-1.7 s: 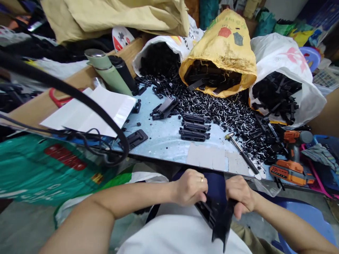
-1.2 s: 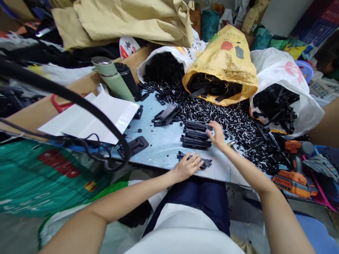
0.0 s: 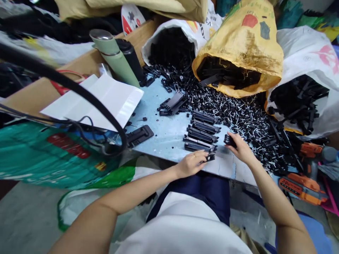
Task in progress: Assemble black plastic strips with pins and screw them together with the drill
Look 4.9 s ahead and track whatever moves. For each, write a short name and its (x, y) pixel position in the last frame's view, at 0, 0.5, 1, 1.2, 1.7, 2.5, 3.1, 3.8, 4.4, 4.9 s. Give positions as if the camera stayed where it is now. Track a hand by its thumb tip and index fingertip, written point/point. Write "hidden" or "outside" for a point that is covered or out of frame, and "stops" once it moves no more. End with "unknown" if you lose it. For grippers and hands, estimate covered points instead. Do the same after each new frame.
narrow black plastic strip: (209, 157) (211, 155) (214, 158) (216, 158) (222, 166) (204, 162) hidden hidden (206, 168) (205, 167)
wide black plastic strip: (230, 141) (224, 157) (222, 158) (220, 158) (224, 166) (215, 169) (210, 161) (203, 163) (216, 163) (216, 163)
black plastic channel strip: hidden hidden hidden hidden hidden hidden hidden (227, 176) (239, 179) (239, 179)
left hand: (201, 160)/(204, 158) (210, 158)/(213, 153) (216, 162)/(219, 153) (215, 163)/(219, 151) (219, 165)/(229, 156) (206, 164)/(206, 154) (210, 164)/(216, 159) (220, 178)/(217, 167) (228, 124)/(228, 125) (210, 151)/(211, 150)
right hand: (226, 146)/(225, 132) (222, 161)/(221, 151) (222, 165)/(218, 150) (219, 165)/(219, 147) (220, 173)/(227, 153) (229, 154)/(229, 145) (247, 149)/(248, 146) (227, 178)/(230, 172) (240, 165)/(241, 163) (247, 132)/(244, 130)

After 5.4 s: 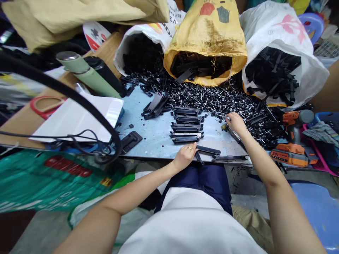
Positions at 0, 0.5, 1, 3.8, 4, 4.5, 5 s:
orange cordless drill: (294, 137) (294, 137) (294, 137) hidden (189, 85) (180, 94) (174, 108)
left hand: (197, 148)/(198, 144) (195, 148)/(198, 145) (202, 153)/(206, 148) (208, 123)/(200, 111) (208, 123)/(200, 111) (206, 131)/(197, 117) (202, 138)/(196, 125)
right hand: (226, 119)/(225, 117) (220, 143)/(218, 141) (219, 155)/(217, 153) unknown

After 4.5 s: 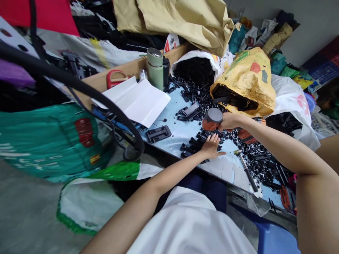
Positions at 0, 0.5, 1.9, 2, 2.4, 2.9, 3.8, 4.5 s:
orange cordless drill: (230, 124) (222, 133) (253, 133) (252, 133) (250, 137) (250, 141) (243, 153) (251, 179)
left hand: (225, 153)/(218, 138) (220, 158)/(215, 144) (216, 139)/(215, 131) (216, 140)/(215, 131) (215, 139)/(214, 131) (216, 150)/(213, 140) (203, 165)/(206, 148) (202, 165)/(204, 153)
right hand: (221, 132)/(220, 131) (213, 141)/(213, 139) (238, 135)/(243, 136) (237, 135)/(242, 136) (238, 141)/(239, 141) (238, 147)/(238, 146) (232, 159)/(231, 157) (235, 182)/(231, 172)

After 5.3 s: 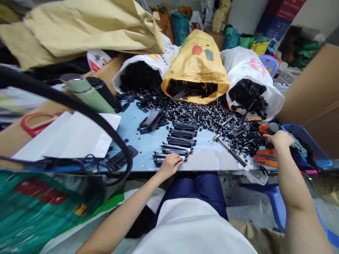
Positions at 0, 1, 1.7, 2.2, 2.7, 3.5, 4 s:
batch of assembled black strips: (177, 143) (166, 162) (133, 231) hidden hidden hidden hidden
wide black plastic strip: hidden hidden hidden (150, 115) (192, 142) (196, 143) (203, 152)
left hand: (182, 161)/(183, 160) (158, 169)/(161, 168) (119, 234)/(127, 229) (139, 144)/(138, 138) unknown
right hand: (261, 134)/(271, 135) (168, 157)/(169, 144) (104, 243)/(127, 226) (151, 122)/(142, 119) (191, 143)/(193, 136) (192, 149)/(187, 142) (202, 143)/(198, 136)

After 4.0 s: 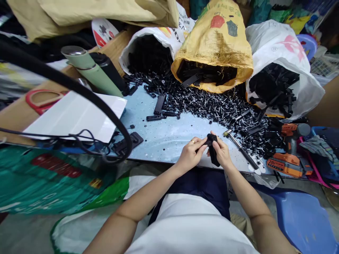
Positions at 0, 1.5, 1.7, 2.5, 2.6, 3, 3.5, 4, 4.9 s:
wide black plastic strip: (213, 150) (207, 152) (203, 153) (192, 153) (191, 153) (193, 150) (201, 147) (200, 147) (209, 150)
narrow black plastic strip: (207, 143) hidden hidden hidden hidden hidden (193, 155) (192, 154) hidden
black plastic channel strip: hidden hidden (248, 111) (211, 160) (210, 159) (211, 156) (218, 154) hidden hidden
left hand: (205, 146)/(209, 139) (201, 153)/(208, 145) (199, 151)/(206, 148) (208, 165)/(207, 151) (207, 163)/(206, 151) (211, 158)/(209, 148) (193, 116)/(195, 115) (190, 134)/(190, 132) (205, 155)/(205, 145)
right hand: (214, 141)/(209, 131) (234, 115)/(239, 112) (242, 111)/(252, 105) (213, 163)/(216, 160) (213, 162)/(215, 158) (214, 158)/(218, 155) (211, 123)/(210, 123) (212, 147)/(212, 147) (211, 155)/(211, 147)

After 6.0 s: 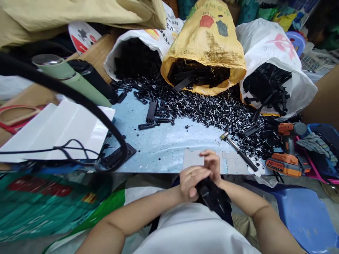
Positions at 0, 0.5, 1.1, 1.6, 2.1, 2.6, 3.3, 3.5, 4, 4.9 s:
wide black plastic strip: (212, 195) (188, 124) stops
wide black plastic strip: hidden hidden (214, 149) (209, 151) (205, 150) (200, 156) (198, 162) (198, 160) (193, 158) (205, 157)
narrow black plastic strip: hidden hidden (172, 139) (198, 148) (199, 149) (190, 151) hidden hidden hidden (199, 165)
black plastic channel strip: hidden hidden hidden hidden hidden hidden hidden hidden (211, 167) (220, 165)
left hand: (199, 195)/(213, 175) (181, 122)/(181, 114) (172, 140)/(173, 134) (195, 150)/(199, 146) (198, 151)/(200, 142) (195, 157)/(198, 146) (193, 161)/(201, 158) (194, 160)/(200, 156) (204, 164)/(207, 157) (210, 133)/(212, 131)
right hand: (206, 164)/(196, 158) (250, 134)/(246, 131) (207, 136)/(205, 138) (205, 144)/(202, 140) (203, 154)/(200, 140) (227, 122)/(225, 119) (252, 104)/(248, 103) (244, 109)/(243, 108) (214, 171)/(216, 167) (221, 168)/(223, 164)

